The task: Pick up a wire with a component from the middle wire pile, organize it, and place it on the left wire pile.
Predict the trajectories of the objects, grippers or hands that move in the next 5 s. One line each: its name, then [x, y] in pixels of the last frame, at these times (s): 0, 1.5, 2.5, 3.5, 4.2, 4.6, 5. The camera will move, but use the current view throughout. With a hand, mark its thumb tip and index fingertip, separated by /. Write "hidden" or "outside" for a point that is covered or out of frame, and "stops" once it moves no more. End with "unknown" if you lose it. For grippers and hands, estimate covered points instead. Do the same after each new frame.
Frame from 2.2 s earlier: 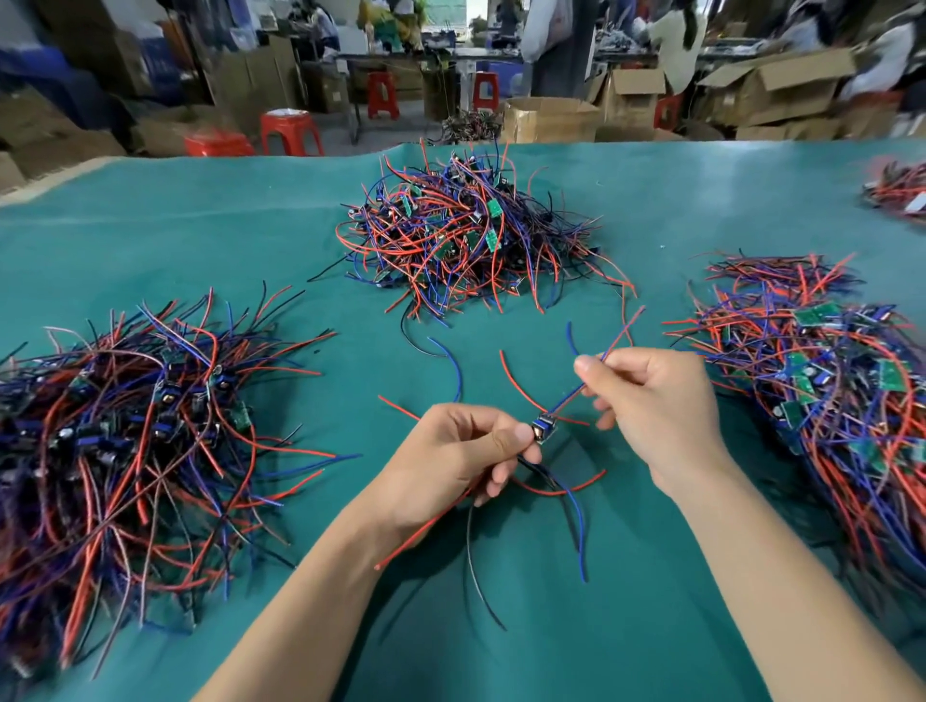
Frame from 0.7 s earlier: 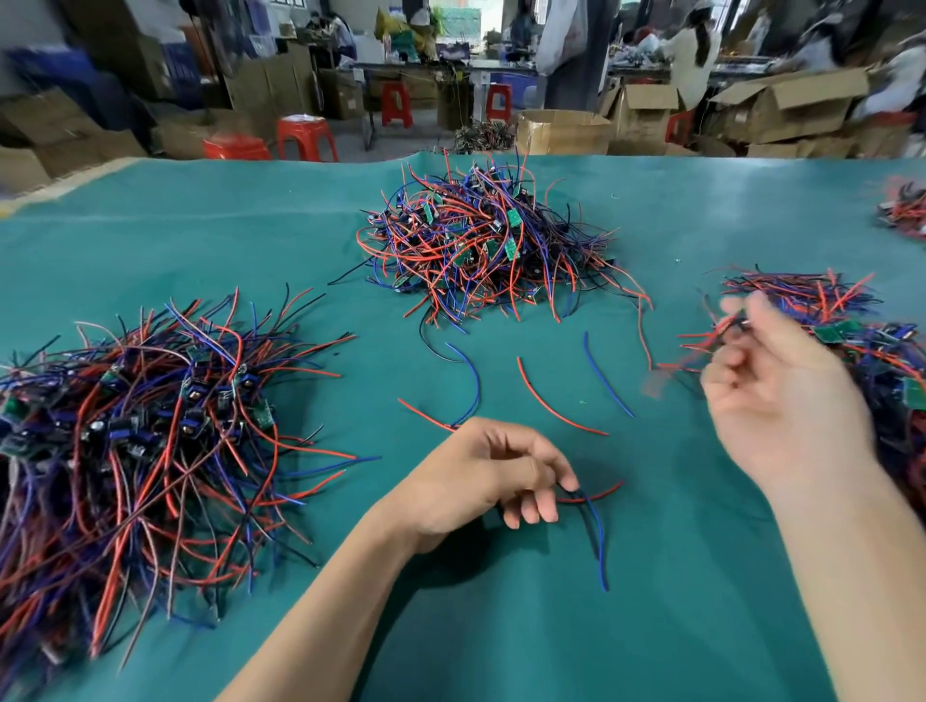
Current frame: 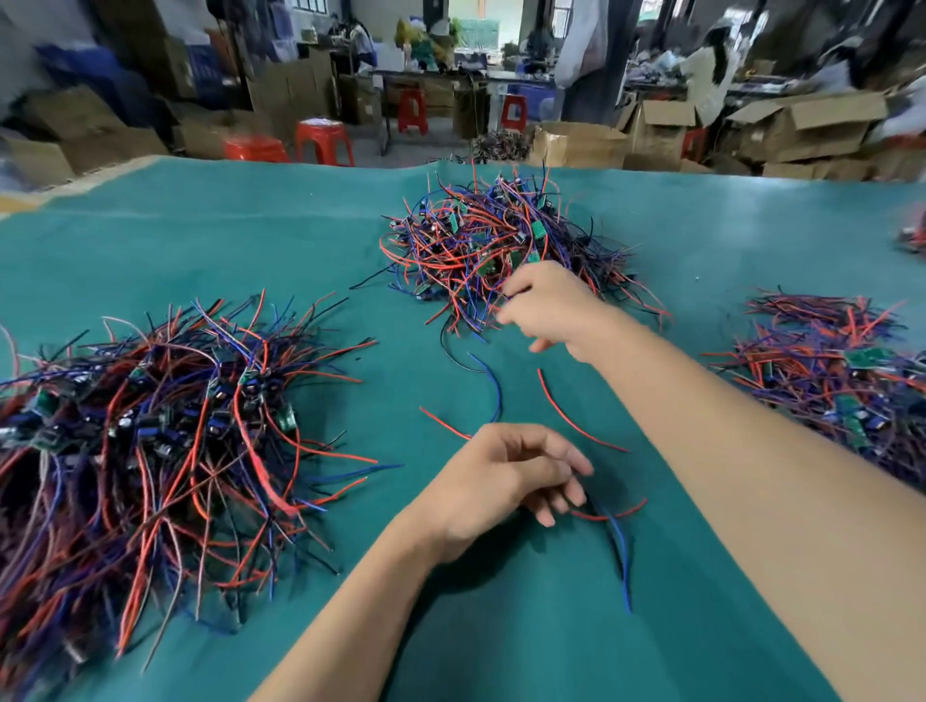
small circuit board with red and black wires: hidden [566, 407] [565, 427] [551, 404] [697, 353] [390, 236] hidden
left hand: [561, 472]/[585, 474] [540, 435]/[547, 414] [561, 441]/[566, 470] [542, 419]/[555, 443] [577, 475]/[587, 509] [536, 478]/[561, 476] [560, 466]/[576, 497]
right hand: [504, 319]/[503, 310] [567, 443]/[557, 458] [571, 420]/[569, 411] [655, 386]/[651, 396] [681, 352]/[684, 353] [362, 233]/[389, 295] [493, 317]/[496, 306]

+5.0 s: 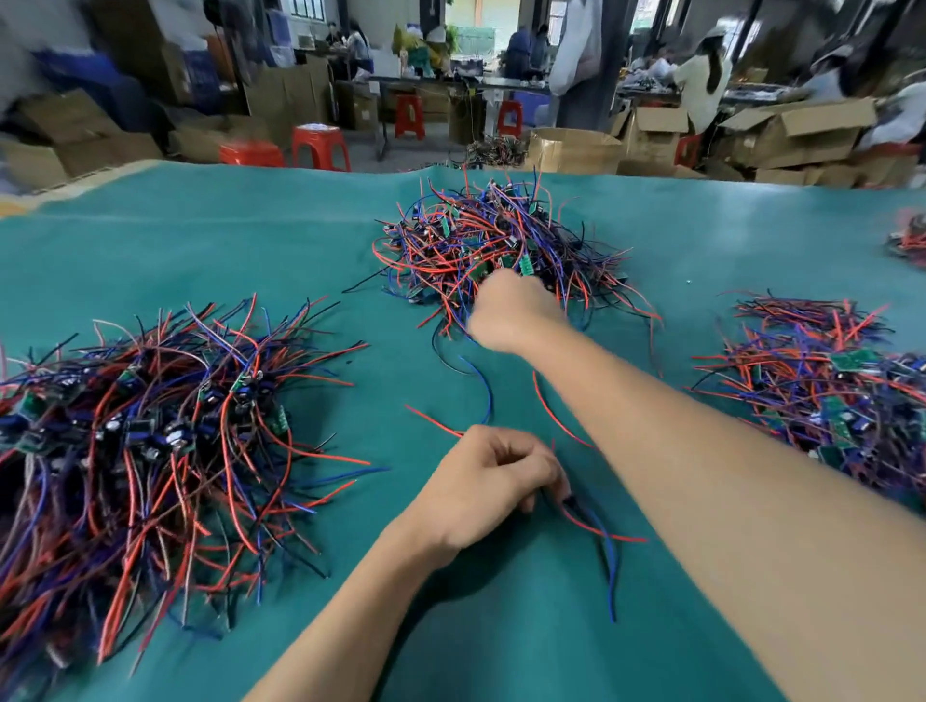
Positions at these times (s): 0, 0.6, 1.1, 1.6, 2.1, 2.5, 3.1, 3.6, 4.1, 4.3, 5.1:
small circuit board with red, blue and black wires: hidden hidden [491, 400] [539, 393] [646, 390] [581, 424] [562, 427] [549, 414] [546, 416] [548, 422] [542, 415]
small circuit board with red and black wires: hidden hidden [482, 385] [522, 395] [513, 407] [518, 411] [526, 416] stops
left hand: [549, 468]/[564, 499] [550, 466]/[568, 496] [519, 408]/[530, 429] [537, 444]/[556, 462] [525, 435]/[531, 427] [545, 419]/[546, 429] [559, 425]/[560, 467] [543, 419]/[554, 445] [546, 428]/[547, 432] [545, 434]/[544, 431] [542, 424]/[538, 425]
right hand: [484, 320]/[488, 309] [554, 337]/[558, 334] [547, 467]/[535, 486] [554, 408]/[542, 394] [644, 358]/[638, 370] [573, 399]/[584, 412] [555, 407]/[561, 409] [578, 400]/[568, 387] [553, 428]/[556, 400] [551, 419]/[558, 405] [549, 416]/[550, 403]

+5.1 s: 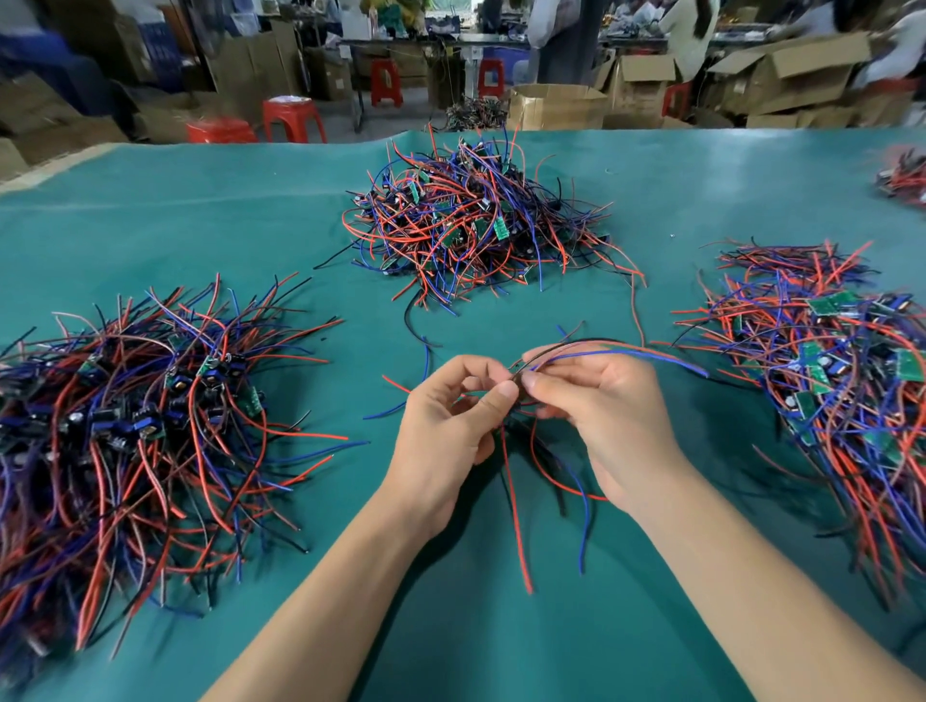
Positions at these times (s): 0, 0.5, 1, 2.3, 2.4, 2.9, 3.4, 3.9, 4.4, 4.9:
small circuit board with red, blue and black wires: [517, 378] [527, 382] [532, 392] [536, 409] [539, 409] [512, 380] [520, 374] [745, 272] [152, 352] [179, 451]
left hand: [516, 387]/[511, 387] [526, 393]/[520, 394] [537, 411]/[543, 416] [538, 401]/[547, 436] [541, 407]/[551, 440] [498, 382]/[525, 390] [513, 393]/[530, 415] [519, 414]/[539, 436] [496, 403]/[484, 380] [484, 408]/[493, 375]
right hand: [525, 379]/[525, 365] [537, 363]/[523, 361] [535, 362]/[518, 368] [570, 352]/[581, 366] [597, 340]/[607, 358] [630, 330]/[624, 340] [518, 386]/[530, 375] [749, 256]/[764, 259] [235, 235]/[272, 246] [529, 397]/[511, 380]

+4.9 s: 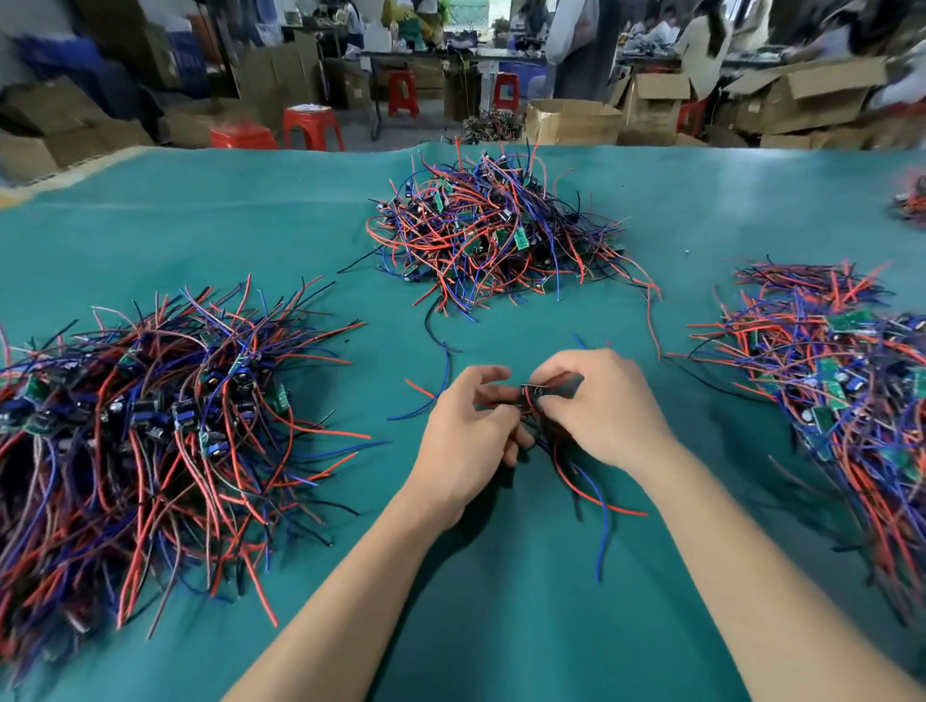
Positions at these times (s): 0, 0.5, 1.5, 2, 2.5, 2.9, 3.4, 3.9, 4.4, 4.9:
small circuit board with red and black wires: [530, 394] [517, 386] [534, 382] [545, 374] [564, 364] [565, 354] [592, 341] [654, 333] [612, 345] [576, 412]
left hand: [503, 413]/[512, 382] [512, 407]/[524, 402] [539, 401]/[541, 416] [529, 392]/[544, 414] [539, 399]/[561, 414] [550, 407]/[562, 420] [552, 422]/[573, 431] [561, 436]/[577, 469] [528, 378]/[553, 388] [566, 421]/[580, 443]
right hand: [546, 404]/[529, 387] [528, 376]/[546, 363] [522, 399]/[521, 366] [532, 392]/[535, 363] [561, 361]/[568, 341] [575, 353]/[567, 334] [602, 338]/[597, 321] [648, 325]/[668, 315] [613, 323]/[611, 331] [743, 316]/[715, 333]

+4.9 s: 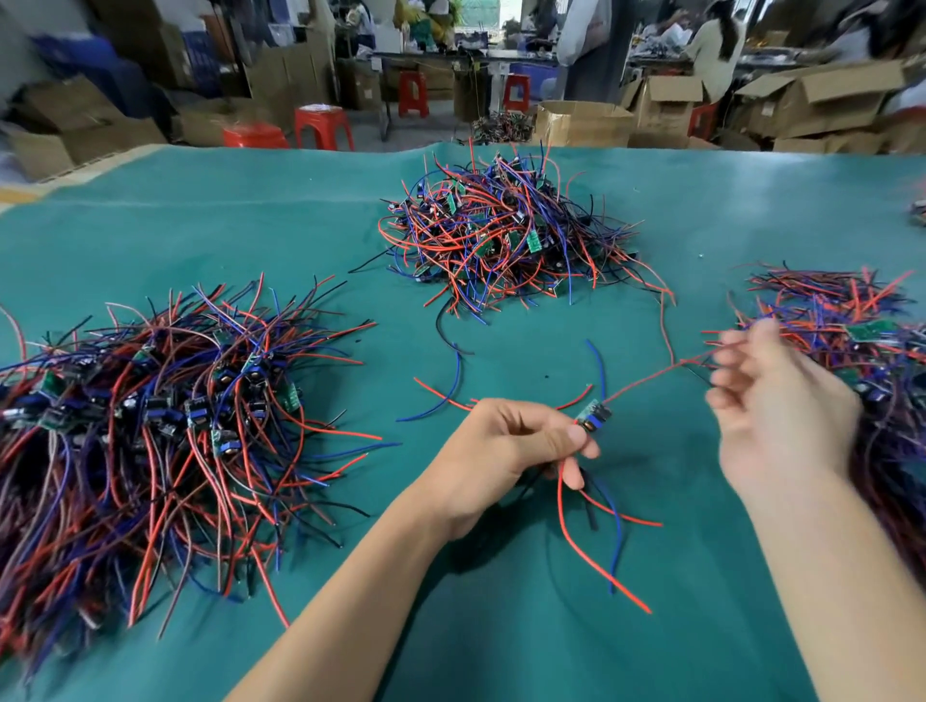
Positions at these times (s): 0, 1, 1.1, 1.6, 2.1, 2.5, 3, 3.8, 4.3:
small circuit board with blue, red and black wires: hidden hidden hidden hidden hidden [535, 373] [579, 356] [579, 378] [569, 380]
left hand: [582, 426]/[596, 449] [550, 439]/[575, 441] [555, 435]/[574, 440] [553, 428]/[569, 436] [550, 427]/[568, 432] [510, 366]/[536, 376] [540, 407]/[560, 401] [563, 412]/[575, 409] [559, 401]/[573, 413]
right hand: [765, 322]/[736, 340] [303, 264]/[370, 280] [426, 282]/[441, 286] [492, 297]/[503, 269] [516, 284]/[514, 276] [578, 434]/[557, 447] [575, 388]/[576, 399] [567, 404]/[566, 363] [577, 395]/[563, 367]

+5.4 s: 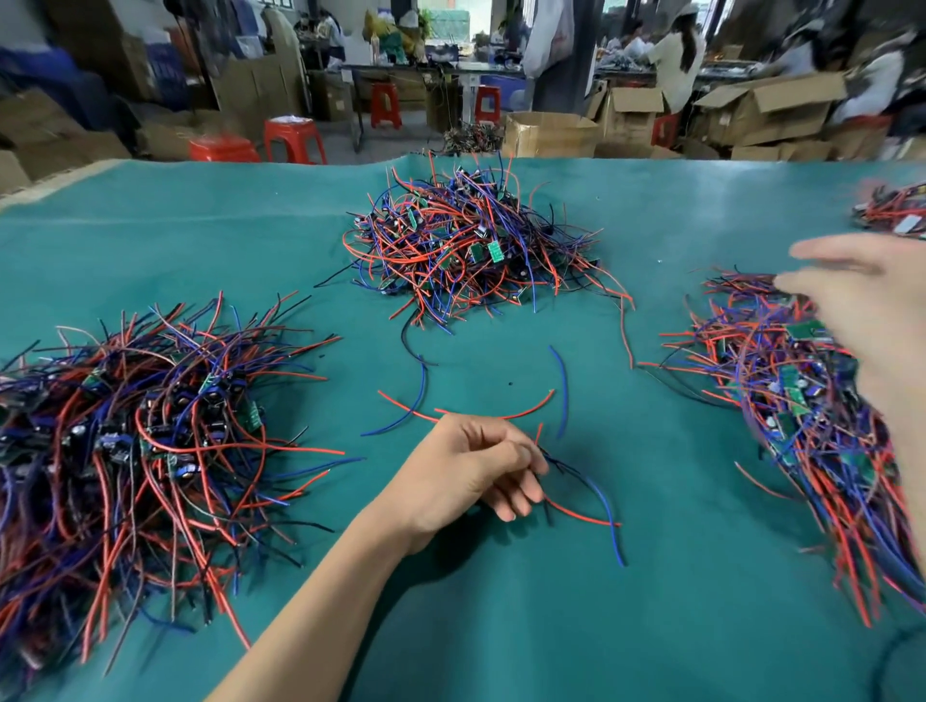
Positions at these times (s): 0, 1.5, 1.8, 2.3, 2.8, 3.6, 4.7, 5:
small circuit board with blue, red and black wires: [495, 252] [498, 251] [528, 287] [507, 415] [509, 414] [526, 434] [521, 406] [595, 359]
left hand: [527, 455]/[542, 474] [513, 447]/[536, 456] [507, 434]/[528, 434] [506, 401]/[514, 406] [515, 432]/[513, 404] [540, 449]/[532, 447] [531, 431]/[521, 413] [538, 446]/[548, 464]
right hand: [781, 275]/[790, 240] [498, 294]/[495, 268] [522, 306]/[520, 314] [519, 445]/[491, 441] [532, 401]/[526, 396] [564, 383]/[566, 387] [514, 419]/[517, 424] [584, 364]/[588, 362]

